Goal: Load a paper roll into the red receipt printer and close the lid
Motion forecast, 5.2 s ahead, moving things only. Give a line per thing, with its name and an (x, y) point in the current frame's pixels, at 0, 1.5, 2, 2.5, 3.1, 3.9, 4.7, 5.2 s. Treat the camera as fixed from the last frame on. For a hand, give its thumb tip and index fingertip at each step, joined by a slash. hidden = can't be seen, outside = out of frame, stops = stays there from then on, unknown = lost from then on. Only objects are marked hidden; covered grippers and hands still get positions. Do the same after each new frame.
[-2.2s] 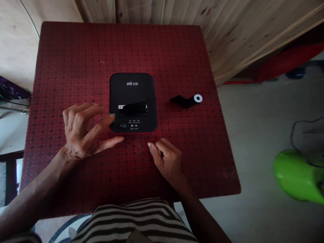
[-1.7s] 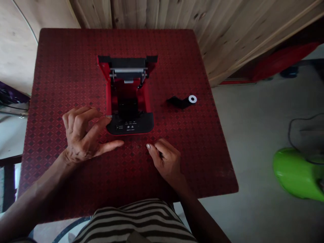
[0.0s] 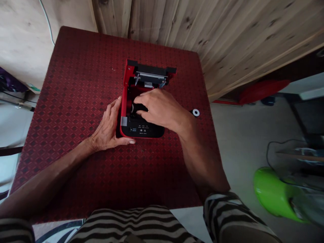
black paper roll with white end: (195, 113) (195, 113) (195, 113) (195, 113) (236, 113) (137, 108) (139, 109) (141, 107)
black paper roll with white end: (138, 108) (199, 91) (176, 100) stops
left hand: (134, 145)/(123, 98) (133, 142)/(124, 97) (134, 142)/(124, 97) (132, 142)/(124, 98) (134, 142)/(125, 98) (135, 144)/(123, 98) (144, 124)/(134, 117) (136, 104)/(131, 105)
right hand: (139, 110)/(136, 109) (194, 99)/(197, 91) (174, 106)/(171, 98) (195, 120)/(207, 105) (210, 123)/(223, 102) (143, 109)/(132, 106) (143, 103)/(136, 110) (146, 99)/(130, 93)

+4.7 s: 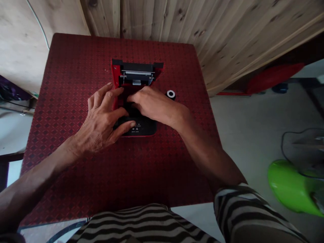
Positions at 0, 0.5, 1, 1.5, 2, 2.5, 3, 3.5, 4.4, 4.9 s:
black lid of the red receipt printer: (137, 70) (137, 70) (137, 70) (137, 70) (137, 70) (137, 70) (137, 70) (136, 96) (136, 71) (136, 71)
left hand: (134, 123)/(126, 117) (126, 103)/(123, 105) (131, 101)/(121, 104) (128, 99)/(126, 101) (129, 96)/(123, 107) (130, 97)/(122, 108) unknown
right hand: (135, 102)/(130, 109) (138, 97)/(122, 93) (137, 97)/(122, 91) (149, 103)/(135, 96) (140, 105)/(132, 100) (141, 102)/(137, 115) (145, 127)/(137, 131) (147, 130)/(137, 130) (160, 141)/(156, 145) (150, 143)/(152, 155)

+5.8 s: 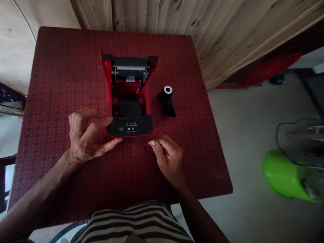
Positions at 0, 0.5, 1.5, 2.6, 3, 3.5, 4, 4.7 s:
black paper roll with white end: (129, 106) (129, 106) (125, 105) (124, 98) (255, 95) (191, 101) (189, 102) (189, 102)
black paper roll with white end: (166, 92) (166, 92) (166, 92) (166, 92) (166, 92) (166, 92) (166, 92) (181, 86)
left hand: (120, 135)/(111, 120) (118, 142)/(101, 114) (107, 136)/(101, 108) (107, 136)/(103, 108) (106, 134)/(102, 108) (106, 135)/(104, 108) stops
right hand: (153, 141)/(153, 150) (137, 100)/(125, 104) (127, 102)/(122, 101) (127, 101)/(123, 98) (220, 113)/(240, 80) (187, 106)/(188, 97) (180, 92)/(190, 84) (168, 93)/(172, 81)

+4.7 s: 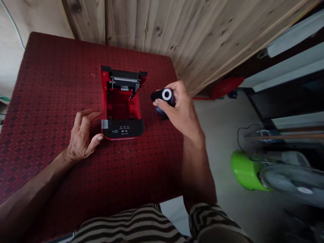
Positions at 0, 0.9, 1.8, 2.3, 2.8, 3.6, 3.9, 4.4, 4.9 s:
black lid of the red receipt printer: (124, 78) (124, 78) (124, 78) (125, 78) (124, 101) (124, 78) stops
black paper roll with white end: (166, 96) (120, 109) (119, 113) (121, 115) hidden hidden hidden hidden (120, 111)
left hand: (103, 136)/(102, 114) (104, 137)/(103, 115) (102, 137)/(103, 115) (103, 78)/(107, 65) (111, 119)/(118, 111) (116, 140)/(116, 111) (107, 143)/(103, 121) (111, 140)/(110, 123) (113, 138)/(110, 125)
right hand: (156, 101)/(159, 91) (124, 106)/(115, 107) (126, 110)/(119, 114) (127, 126)/(120, 122) (126, 131)/(122, 129) (145, 137)/(143, 134) (144, 147)/(148, 160) (138, 146)/(142, 156) (139, 145)/(142, 155)

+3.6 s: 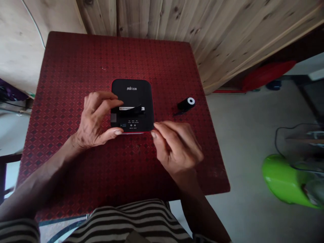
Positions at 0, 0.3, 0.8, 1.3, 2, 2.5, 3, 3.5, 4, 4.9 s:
black paper roll with white end: hidden hidden hidden (129, 105) (129, 105) (127, 104) (127, 102) (129, 106) (186, 85) (161, 103)
left hand: (123, 134)/(124, 105) (115, 137)/(111, 115) (119, 134)/(118, 117) (121, 132)/(118, 119) (124, 134)/(113, 112) (125, 137)/(108, 103) (125, 137)/(109, 103) (125, 138)/(110, 103) (124, 136)/(110, 103) (123, 135)/(110, 102)
right hand: (154, 132)/(151, 129) (153, 143)/(158, 157) (147, 142)/(152, 152) (148, 141)/(151, 152) (138, 104)/(130, 102) (128, 102)/(125, 102) (128, 103)/(125, 101) (130, 105)/(127, 107) (175, 96)/(178, 78) (188, 105)/(187, 98)

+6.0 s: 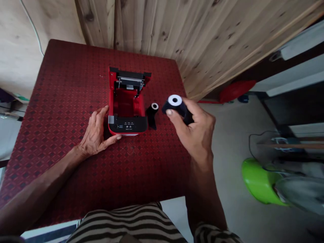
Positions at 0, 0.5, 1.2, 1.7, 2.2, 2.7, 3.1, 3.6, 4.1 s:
black lid of the red receipt printer: (130, 78) (130, 78) (130, 78) (131, 79) (129, 100) stops
black paper roll with white end: (175, 105) (125, 108) (125, 111) (125, 113) hidden hidden hidden hidden hidden
left hand: (120, 138)/(109, 106) (121, 138)/(109, 107) (117, 140)/(107, 107) (113, 79)/(116, 62) (117, 116)/(122, 111) (121, 133)/(122, 115) (112, 128)/(113, 109) (117, 136)/(117, 120) (122, 134)/(116, 121)
right hand: (167, 111)/(168, 102) (129, 110)/(126, 107) (128, 106)/(125, 110) (130, 120)/(126, 119) (132, 126)/(125, 125) (128, 126)/(125, 124) (155, 137)/(149, 139) (146, 139)/(149, 152) (147, 140)/(149, 152)

